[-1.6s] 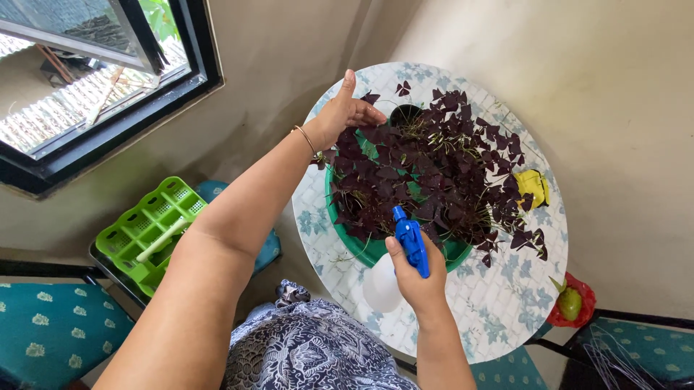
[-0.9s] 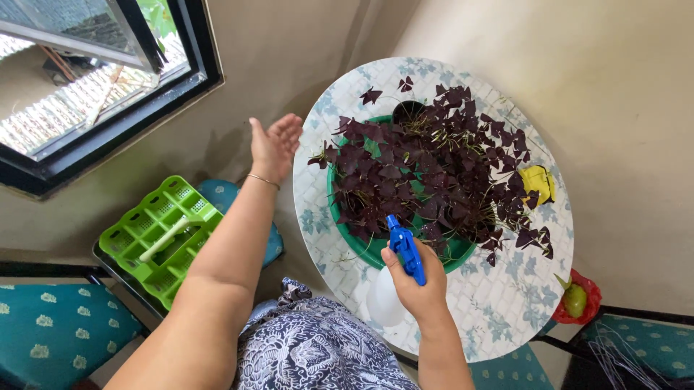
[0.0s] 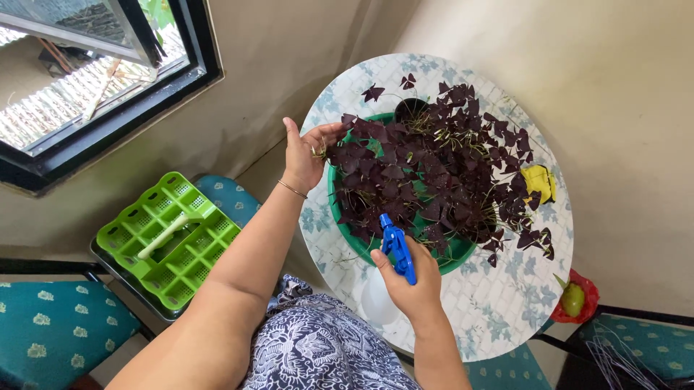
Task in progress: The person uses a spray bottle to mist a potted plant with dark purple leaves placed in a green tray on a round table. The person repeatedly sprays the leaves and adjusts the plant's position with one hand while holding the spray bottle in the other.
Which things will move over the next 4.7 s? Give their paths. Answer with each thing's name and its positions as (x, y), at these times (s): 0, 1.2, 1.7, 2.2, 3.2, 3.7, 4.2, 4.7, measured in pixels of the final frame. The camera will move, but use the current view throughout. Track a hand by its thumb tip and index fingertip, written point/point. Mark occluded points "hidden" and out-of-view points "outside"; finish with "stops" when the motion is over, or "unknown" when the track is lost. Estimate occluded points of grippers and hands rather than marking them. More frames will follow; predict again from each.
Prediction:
white spray bottle with blue nozzle: (388, 272) (395, 283) (388, 285) (389, 289) (391, 298) (419, 295) (437, 290) (436, 296)
left hand: (281, 115)/(343, 122) (281, 133)/(323, 125) (297, 170)/(321, 170) (310, 164)/(343, 163) (327, 177)/(344, 170) (336, 179)/(351, 167) (314, 189)/(325, 177) (284, 154)/(289, 146)
right hand: (372, 256)/(385, 250) (385, 267)/(390, 260) (371, 266)/(383, 267) (372, 267)/(391, 276) (382, 279)/(391, 274) (413, 272)/(420, 275) (432, 268)/(435, 266) (430, 282)/(435, 269)

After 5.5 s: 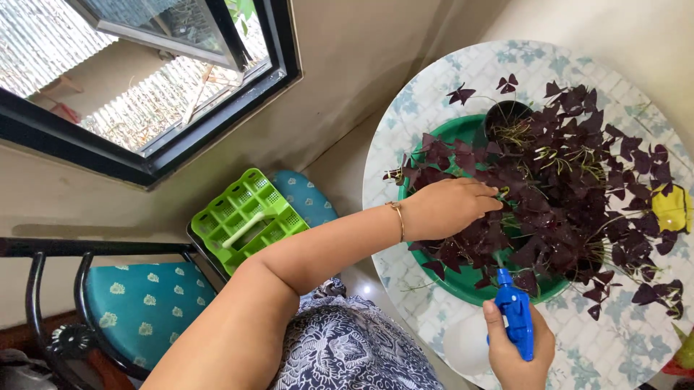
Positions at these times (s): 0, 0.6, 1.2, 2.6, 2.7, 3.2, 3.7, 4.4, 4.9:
white spray bottle with blue nozzle: (493, 328) (484, 321) (495, 326) (495, 343) (495, 344) (472, 319) (456, 316) stops
left hand: (475, 215)/(496, 202) (472, 215)/(488, 211) (511, 174)/(534, 167) (489, 191)/(503, 190) (464, 199)/(479, 204) (386, 237)/(386, 243) (393, 210)/(388, 194) (397, 198)/(402, 208) (406, 225)/(411, 221)
right hand: (490, 306)/(496, 309) (478, 300)/(487, 293) (494, 304)/(506, 296) (485, 317)/(496, 314) (484, 318)/(495, 314) (467, 310)/(475, 297) (459, 308)/(465, 294) (465, 313)/(471, 300) (464, 310)/(467, 297)

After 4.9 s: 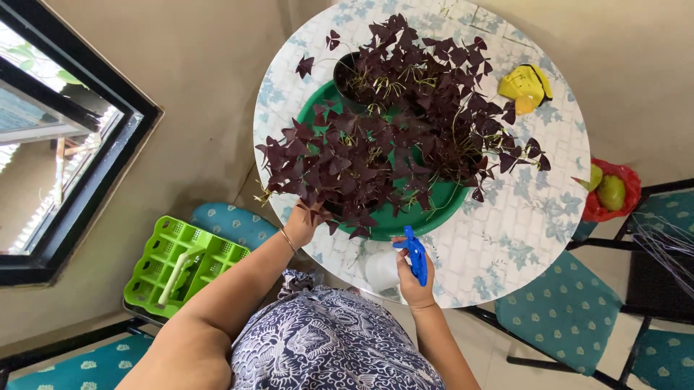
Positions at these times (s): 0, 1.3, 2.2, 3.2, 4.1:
potted plant with dark purple leaves: (345, 173) (355, 175) (356, 174) (361, 173) (370, 167)
left hand: (324, 207)/(329, 200) (345, 213)/(345, 202) (349, 218)/(356, 211) (352, 212)/(353, 206) (322, 216)/(322, 205)
right hand: (399, 255)/(394, 243) (384, 258)/(397, 257) (377, 258)/(394, 256) (410, 260)/(413, 251) (404, 258)/(404, 245)

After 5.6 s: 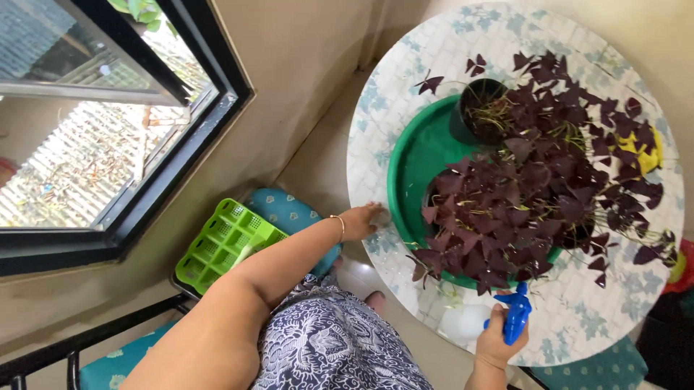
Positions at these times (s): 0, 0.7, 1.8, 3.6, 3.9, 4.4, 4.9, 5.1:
white spray bottle with blue nozzle: (488, 321) (478, 322) (493, 333) (479, 328) (477, 315) (470, 295) stops
potted plant with dark purple leaves: (483, 211) (483, 211) (449, 194) (457, 176) stops
left hand: (372, 229)/(383, 210) (370, 222)/(381, 203) (406, 182)/(394, 172) (423, 211)/(419, 211) (418, 200)/(403, 197) (418, 203)/(402, 184) stops
right hand: (500, 308)/(503, 305) (483, 312)/(488, 300) (495, 318)/(499, 309) (470, 314)/(482, 301) (468, 302)/(481, 291) (453, 283)/(471, 284) stops

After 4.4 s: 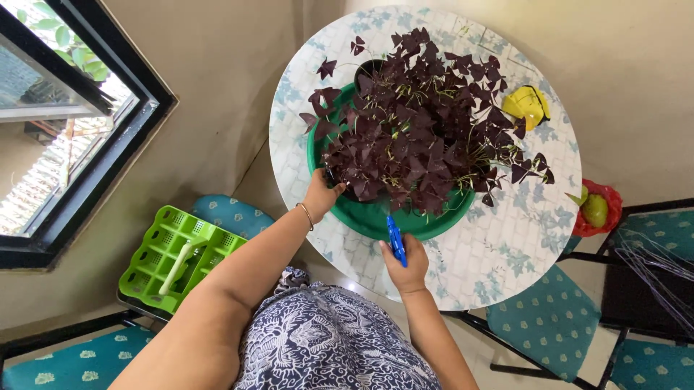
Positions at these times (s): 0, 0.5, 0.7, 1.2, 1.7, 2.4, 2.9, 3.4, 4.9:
left hand: (343, 183)/(328, 171) (343, 186)/(330, 176) (344, 186)/(331, 176) (344, 186)/(328, 159) (341, 197)/(334, 168) (359, 213)/(351, 201) (353, 210)/(344, 198) (350, 210)/(344, 197) (348, 207)/(346, 196)
right hand: (378, 246)/(395, 245) (380, 245)/(390, 238) (381, 243)/(393, 241) (376, 248)/(387, 238) (370, 250)/(382, 235) (370, 248)/(381, 234) (369, 248)/(383, 244) (372, 247)/(384, 241) (375, 246)/(390, 242)

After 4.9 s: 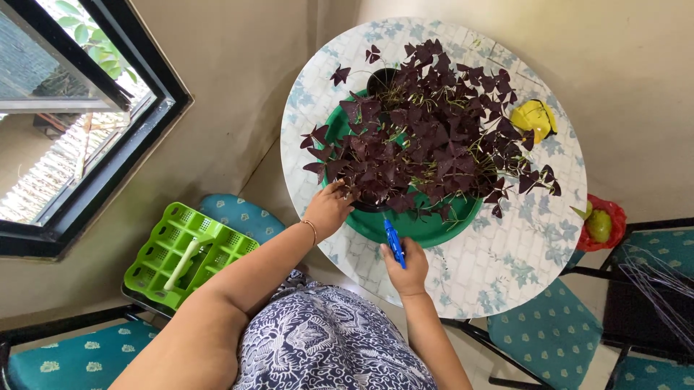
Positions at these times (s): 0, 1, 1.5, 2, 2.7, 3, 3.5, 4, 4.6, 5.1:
white spray bottle with blue nozzle: (395, 257) (397, 258) (408, 261) (394, 257) (395, 257) (405, 260) (404, 263) (407, 263) (408, 258) (396, 256)
left hand: (355, 209)/(353, 199) (355, 208)/(352, 198) (355, 209)/(350, 199) (353, 209)/(349, 200) (353, 208)/(349, 198) (354, 207)/(348, 200) (326, 177)/(320, 167) (333, 186)/(337, 185) (342, 194)/(348, 191) (340, 191)/(341, 196)
right hand: (380, 249)/(395, 246) (384, 248)/(396, 247) (396, 243)/(408, 249) (380, 250)/(393, 239) (381, 250)/(393, 242) (391, 247)/(402, 249) (394, 251)/(401, 246) (400, 254)/(405, 245) (395, 249)/(404, 239) (383, 249)/(393, 243)

